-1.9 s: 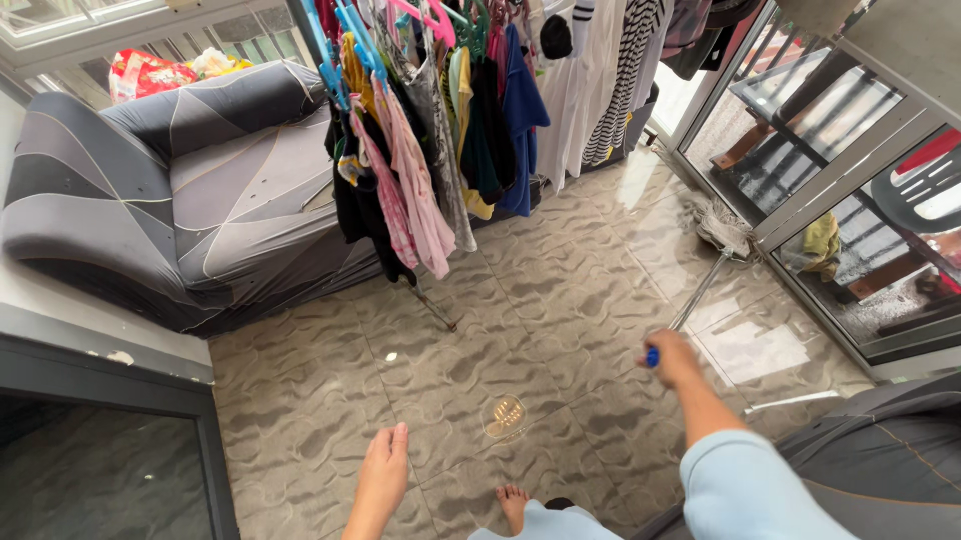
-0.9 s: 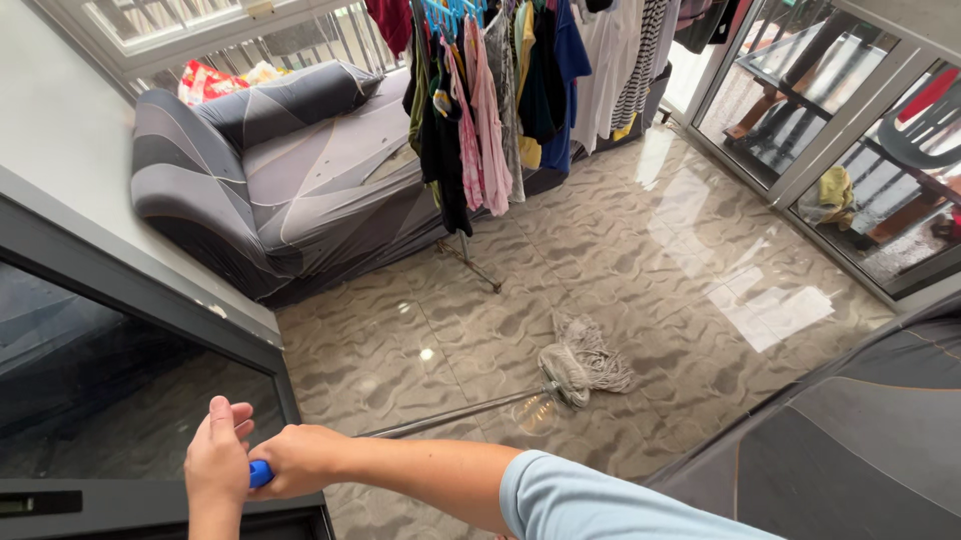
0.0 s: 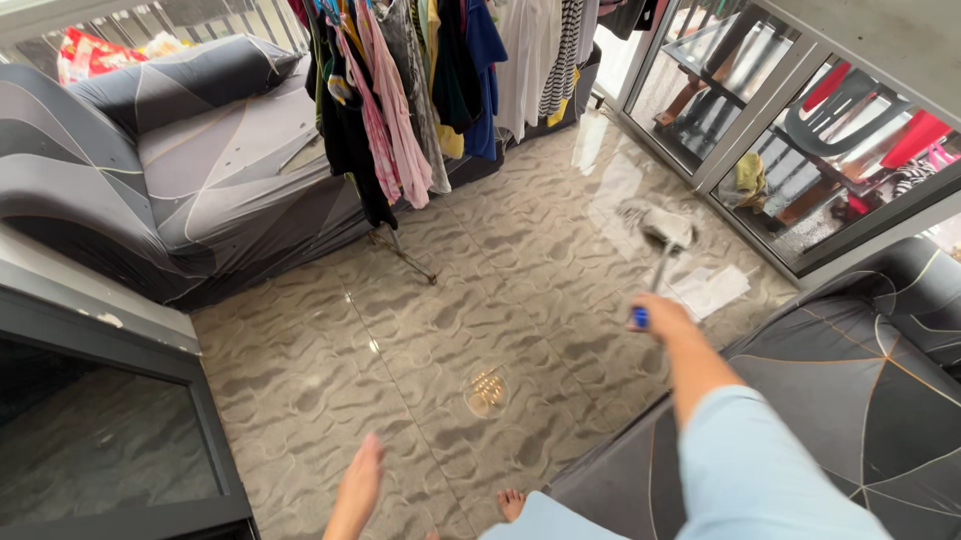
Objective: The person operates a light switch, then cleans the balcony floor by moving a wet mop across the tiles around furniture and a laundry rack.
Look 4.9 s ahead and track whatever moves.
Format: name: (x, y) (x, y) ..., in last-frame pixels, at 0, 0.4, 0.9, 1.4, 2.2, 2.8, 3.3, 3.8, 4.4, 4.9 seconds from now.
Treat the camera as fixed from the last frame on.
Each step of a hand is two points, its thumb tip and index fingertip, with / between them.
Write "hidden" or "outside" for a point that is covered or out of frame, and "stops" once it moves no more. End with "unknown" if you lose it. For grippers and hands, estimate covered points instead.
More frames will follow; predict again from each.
string mop with blue grip: (661, 272) (589, 317) (345, 483) (398, 471) (735, 303) (449, 425) (418, 465) (654, 355) (651, 324) (395, 479)
left hand: (367, 437)/(380, 435) (306, 473)/(316, 483) (8, 483)/(69, 470) (164, 458)/(219, 450) (416, 461)/(417, 475) (220, 416)/(245, 421) (196, 420)/(224, 433) (482, 412)/(487, 421) (434, 412)/(438, 425) outside/(105, 539)
right hand: (624, 330)/(628, 315) (511, 391)/(513, 375) outside/(102, 531) outside/(197, 522) (667, 337)/(683, 327) (247, 480)/(283, 462) (202, 527)/(227, 516) (562, 406)/(555, 396) (521, 329)/(538, 324) outside

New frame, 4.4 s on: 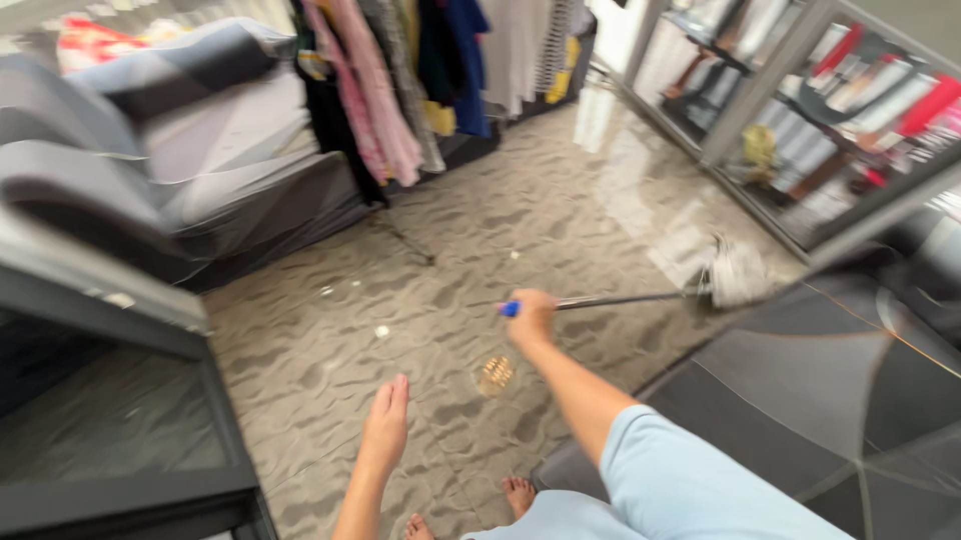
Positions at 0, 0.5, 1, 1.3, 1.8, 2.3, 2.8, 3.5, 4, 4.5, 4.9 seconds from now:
string mop with blue grip: (628, 299) (343, 442) (379, 423) (442, 319) (542, 236) (661, 314) (679, 303) (485, 222) (649, 269) (618, 259) (501, 222)
left hand: (399, 380)/(405, 394) outside/(38, 485) (173, 531)/outside (348, 428)/(333, 420) (387, 308)/(366, 294) (483, 243)/(465, 228) (445, 283)/(429, 275) (373, 392)/(357, 388) (525, 316)/(510, 305) (458, 345)/(443, 334) (409, 390)/(393, 383)
right hand: (496, 302)/(513, 297) outside outside (377, 434)/(371, 427) (541, 286)/(553, 274) (840, 330)/(829, 325) (886, 299)/(881, 325) (537, 222)/(538, 234) (802, 243)/(798, 253) (754, 233)/(750, 244) (579, 227)/(577, 233)

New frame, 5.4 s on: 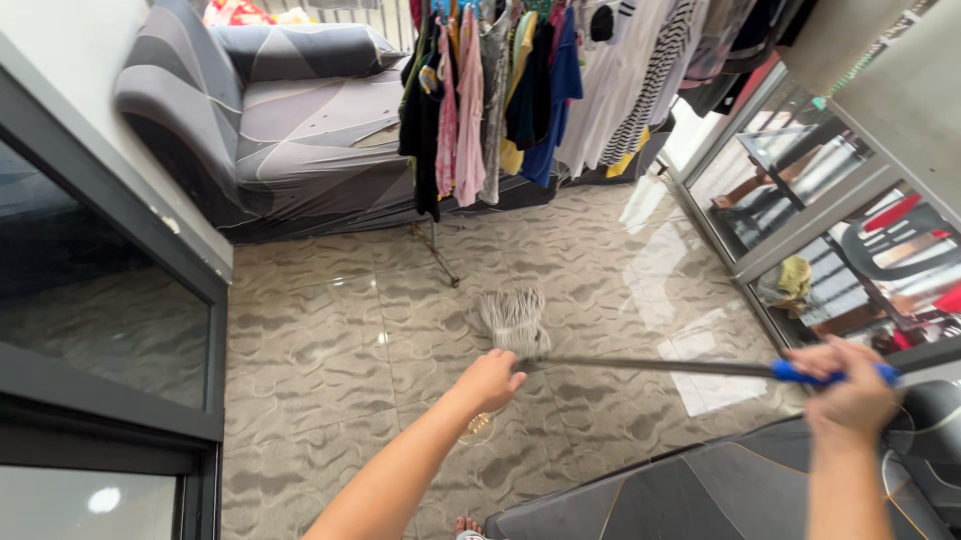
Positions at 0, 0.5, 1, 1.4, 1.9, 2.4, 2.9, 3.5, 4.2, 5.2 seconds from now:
string mop with blue grip: (661, 364) (651, 392) (566, 329) (545, 325) (676, 443) (621, 383) (389, 291) (488, 331) (427, 364) (216, 350)
left hand: (521, 377)/(509, 366) (500, 382)/(488, 374) (389, 367)/(376, 363) (464, 376)/(451, 366) (572, 404)/(560, 394) (475, 412)/(463, 403) (388, 418)/(374, 414) (579, 375)/(574, 332) (525, 409)/(530, 368) (326, 365)/(324, 357)
right hand: (836, 346)/(827, 366) (808, 402)/(806, 425) (640, 311)/(641, 325) (591, 374)/(593, 375) (953, 493)/(919, 517) (822, 386)/(815, 407) (443, 316)/(444, 316) (638, 330)/(626, 336) (570, 370)/(569, 388) (291, 350)/(291, 358)

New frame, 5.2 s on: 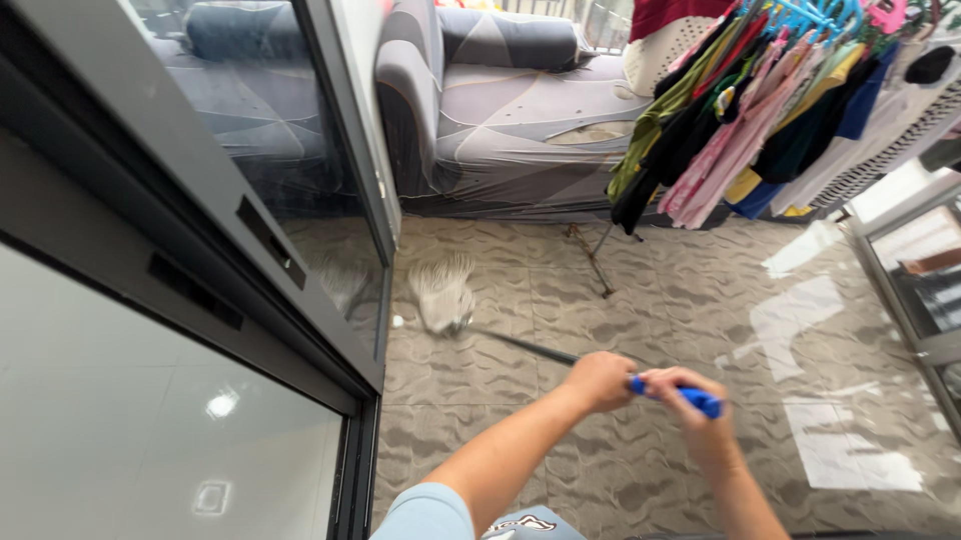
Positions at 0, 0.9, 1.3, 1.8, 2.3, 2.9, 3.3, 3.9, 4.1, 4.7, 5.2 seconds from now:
string mop with blue grip: (538, 349) (443, 388) (419, 357) (410, 304) (468, 290) (503, 327) (518, 337) (680, 389) (750, 399) (740, 402) (612, 384)
left hand: (631, 389)/(625, 380) (520, 427)/(506, 429) (470, 396)/(461, 397) (424, 409)/(407, 386) (494, 356)/(477, 315) (574, 351)/(565, 344) (576, 363)/(567, 354) (729, 422)/(724, 415) (787, 446)/(780, 429) (834, 433)/(803, 421) (670, 379)/(656, 375)
right hand: (656, 379)/(649, 386) (482, 472)/(502, 471) (434, 422)/(444, 432) (409, 362)/(419, 361) (508, 329)/(516, 326) (608, 332)/(617, 351) (622, 353)/(631, 367) (803, 448)/(829, 461) (866, 465)/(871, 481) outside (804, 365)/(799, 379)

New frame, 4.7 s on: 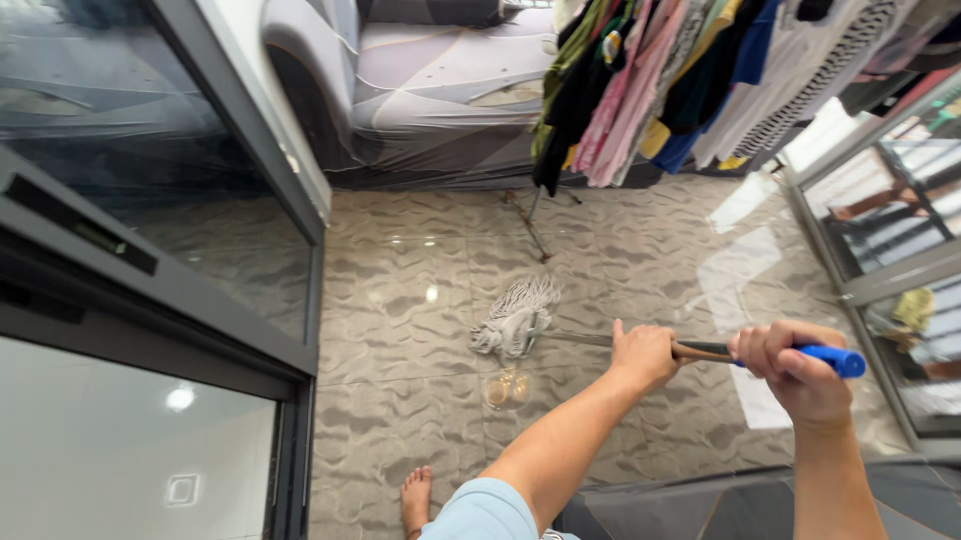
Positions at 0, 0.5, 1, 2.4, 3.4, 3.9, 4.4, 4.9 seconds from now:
string mop with blue grip: (598, 339) (473, 333) (468, 354) (579, 392) (793, 421) (734, 356) (511, 304) (469, 318)
left hand: (693, 361)/(669, 353) (548, 324)/(537, 321) (541, 359)/(542, 353) (663, 387)/(643, 388) (772, 446)/(769, 403) (540, 305)/(517, 298) (365, 218)/(371, 235) (349, 244)/(358, 266)
right hand: (787, 361)/(782, 375) (621, 296)/(623, 311) (615, 344)/(613, 354) (822, 336)/(815, 359) (895, 434)/(888, 454) (657, 359)/(678, 367) (346, 279)/(368, 278) (313, 329)/(320, 321)

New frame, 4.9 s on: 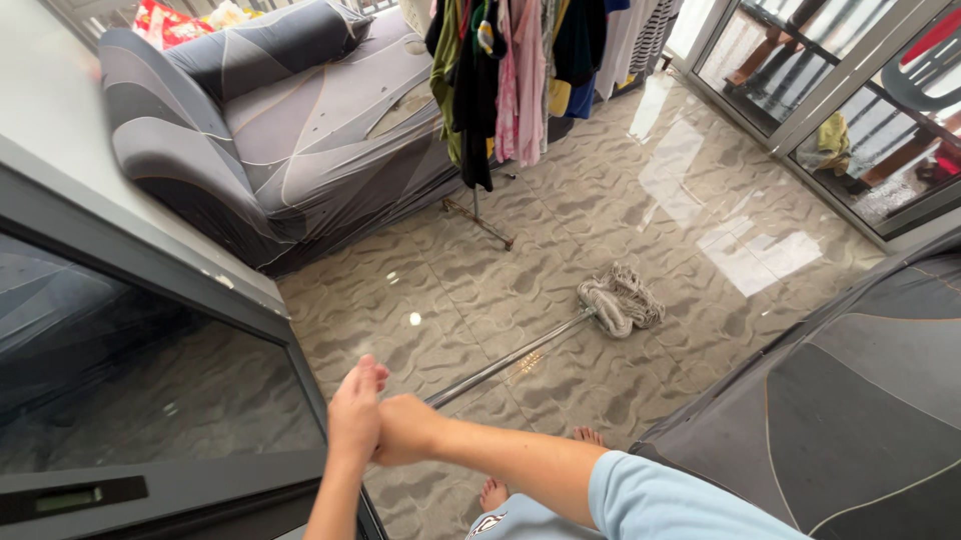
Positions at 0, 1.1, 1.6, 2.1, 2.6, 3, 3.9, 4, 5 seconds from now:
string mop with blue grip: (508, 361) (718, 219) (629, 253) (730, 217) (865, 241) (774, 294) (826, 321) (853, 320) (821, 270)
left hand: (368, 359)/(383, 369) (505, 301)/(496, 312) (451, 194)/(441, 207) (559, 195)/(530, 194) (578, 202)/(549, 194) (573, 243)/(547, 225) (652, 232)/(620, 213) (674, 233)/(641, 214) (613, 297)/(586, 292)
right hand: (373, 451)/(374, 440) (596, 278)/(609, 266) (474, 244)/(468, 243) (612, 217)/(602, 201) (808, 280)/(815, 258) (670, 330)/(674, 306) (712, 351)/(696, 317) (744, 354)/(727, 321) (688, 289)/(709, 284)

